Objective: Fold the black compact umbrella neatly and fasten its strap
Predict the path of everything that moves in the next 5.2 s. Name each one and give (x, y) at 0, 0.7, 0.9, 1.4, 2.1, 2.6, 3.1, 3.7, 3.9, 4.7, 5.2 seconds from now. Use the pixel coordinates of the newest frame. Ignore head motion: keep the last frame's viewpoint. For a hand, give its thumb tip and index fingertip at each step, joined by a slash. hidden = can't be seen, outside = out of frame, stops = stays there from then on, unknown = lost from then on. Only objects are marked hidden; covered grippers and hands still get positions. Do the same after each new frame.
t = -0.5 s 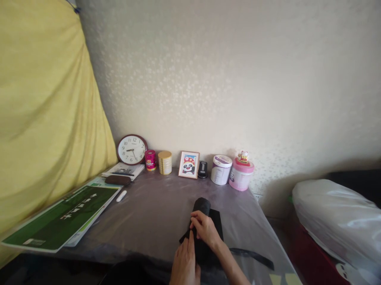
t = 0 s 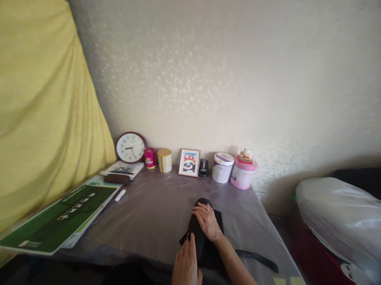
left hand: (191, 274)/(192, 236) (192, 272)/(192, 235) (192, 271)/(191, 235) (191, 271)/(191, 235) (190, 268)/(189, 235) (190, 267)/(187, 236) (188, 266)/(186, 235) (189, 267)/(189, 237) (189, 267)/(189, 236) (189, 264)/(188, 233) (189, 262)/(187, 231)
right hand: (198, 214)/(191, 213) (228, 214)/(224, 213) (226, 221)/(222, 221) (212, 223)/(213, 218) (200, 217)/(200, 211) (196, 218)/(196, 212) (191, 220)/(189, 220) (195, 228)/(190, 225) (193, 223)/(186, 222) (221, 210)/(217, 209) (212, 217)/(211, 216)

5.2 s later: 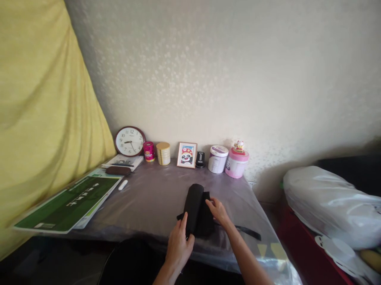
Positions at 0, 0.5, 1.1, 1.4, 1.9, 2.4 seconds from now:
right hand: (208, 200)/(207, 200) (202, 199)/(204, 196) (200, 201)/(201, 196) (196, 201)/(198, 195) (200, 197)/(198, 197) (203, 197)/(202, 195)

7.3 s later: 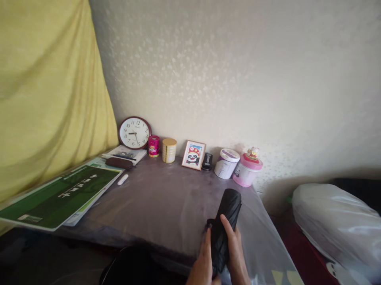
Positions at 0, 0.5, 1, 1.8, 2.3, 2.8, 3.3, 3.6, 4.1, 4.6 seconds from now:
black compact umbrella: (224, 230) (222, 230) (221, 228) (213, 225) (211, 227) (211, 227) (210, 229) (210, 229) (210, 229) (206, 227)
left hand: (217, 282)/(210, 229) (218, 279)/(212, 229) (220, 268)/(208, 226) (205, 255)/(201, 218) (199, 258)/(206, 225) (198, 259)/(209, 231) (200, 265)/(201, 230) (195, 271)/(200, 230) (187, 268)/(200, 231) (188, 250)/(188, 222)

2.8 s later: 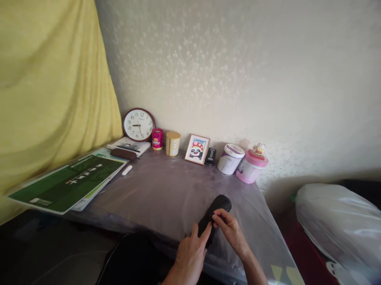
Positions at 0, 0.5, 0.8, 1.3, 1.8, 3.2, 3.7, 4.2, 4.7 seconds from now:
black compact umbrella: (212, 220) (211, 222) (211, 223) (211, 223) (208, 220) (212, 213) (223, 219) (218, 216) (222, 224)
left hand: (198, 249)/(210, 224) (200, 255)/(202, 223) (196, 261)/(201, 222) (188, 258)/(201, 224) (189, 240)/(190, 214) (200, 235)/(197, 228) (205, 241)/(200, 236) (204, 242)/(207, 221) (202, 246)/(202, 213)
right hand: (214, 215)/(212, 217) (213, 205)/(211, 205) (212, 211)/(207, 207) (224, 218)/(218, 215) (247, 228)/(243, 224) (249, 230)/(241, 226) unknown

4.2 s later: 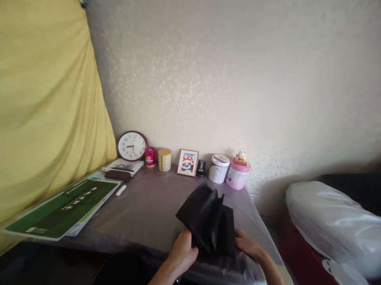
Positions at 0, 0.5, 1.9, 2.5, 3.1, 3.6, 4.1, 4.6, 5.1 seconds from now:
black compact umbrella: (207, 222) (211, 230) (209, 230) (209, 229) (208, 230) (212, 232) (211, 230) stops
left hand: (194, 250)/(198, 229) (193, 255)/(193, 223) (197, 267)/(199, 241) (199, 255)/(207, 233) (198, 260)/(205, 232) (198, 272)/(204, 230) (196, 272)/(202, 231) (198, 274)/(202, 232) (196, 267)/(201, 236)

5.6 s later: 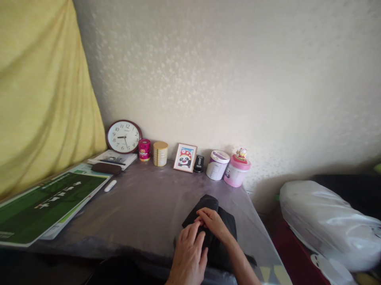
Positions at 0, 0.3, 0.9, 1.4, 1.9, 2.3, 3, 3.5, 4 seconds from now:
left hand: (202, 246)/(205, 234) (200, 243)/(202, 249) (207, 258)/(208, 235) (204, 257)/(203, 231) (194, 273)/(200, 230) (193, 272)/(201, 231) (192, 270)/(199, 231) (192, 271)/(200, 231) (191, 273)/(199, 239)
right hand: (198, 210)/(196, 216) (197, 213)/(193, 219) (203, 219)/(197, 217) (212, 196)/(208, 199) unknown

